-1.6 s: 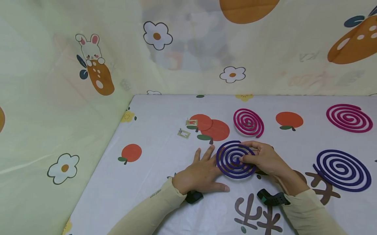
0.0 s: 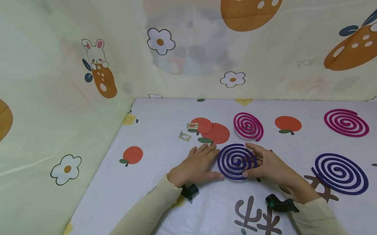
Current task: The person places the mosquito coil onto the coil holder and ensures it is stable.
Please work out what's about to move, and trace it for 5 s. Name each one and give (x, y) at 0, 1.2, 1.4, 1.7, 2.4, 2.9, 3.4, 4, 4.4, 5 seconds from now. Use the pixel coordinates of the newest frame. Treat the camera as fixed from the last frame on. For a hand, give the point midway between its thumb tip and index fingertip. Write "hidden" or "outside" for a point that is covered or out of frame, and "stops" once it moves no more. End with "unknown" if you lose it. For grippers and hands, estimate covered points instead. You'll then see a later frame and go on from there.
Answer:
purple mosquito coil: (237, 162) (238, 161) (237, 160) (231, 156) (221, 146) (216, 141) (215, 138) stops
left hand: (227, 162) (229, 161) (229, 160) (225, 156) (216, 147) (214, 144) (212, 142) stops
right hand: (248, 156) (252, 159) (251, 158) (244, 154) (233, 146) (227, 141) (225, 139) stops

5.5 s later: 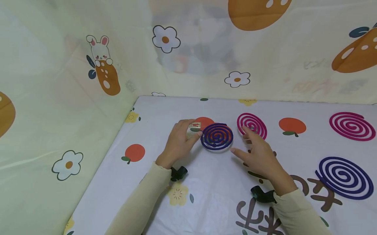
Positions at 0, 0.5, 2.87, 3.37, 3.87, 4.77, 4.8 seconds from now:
purple mosquito coil: (345, 177) (345, 177) hidden hidden (329, 185) (292, 182) (291, 182)
small metal coil holder: (196, 125) (196, 125) (179, 135) (174, 146) (182, 160) (208, 174) (209, 175)
left hand: (204, 127) (192, 117) (181, 135) (177, 147) (185, 159) (210, 172) (211, 172)
right hand: (242, 137) (278, 137) unknown

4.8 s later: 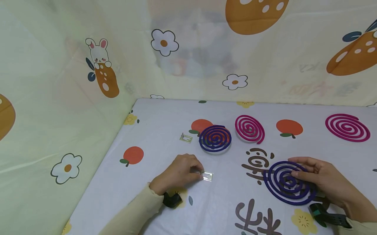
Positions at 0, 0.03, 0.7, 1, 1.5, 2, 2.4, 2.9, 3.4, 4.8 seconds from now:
purple mosquito coil: (290, 183) (289, 183) (272, 179) (265, 178) (254, 175) (249, 174) (245, 174) (242, 175) (237, 174) (231, 177)
small metal coil holder: (207, 176) (208, 177) (220, 183) (223, 183) (226, 181) (225, 181) (224, 180) hidden hidden hidden
left hand: (209, 173) (209, 174) (221, 179) (223, 180) (226, 179) (223, 183) (224, 185) (226, 186) stops
right hand: (291, 164) (290, 164) (276, 163) (270, 161) (258, 159) (254, 158) (251, 158) (247, 160) (242, 159) (237, 162)

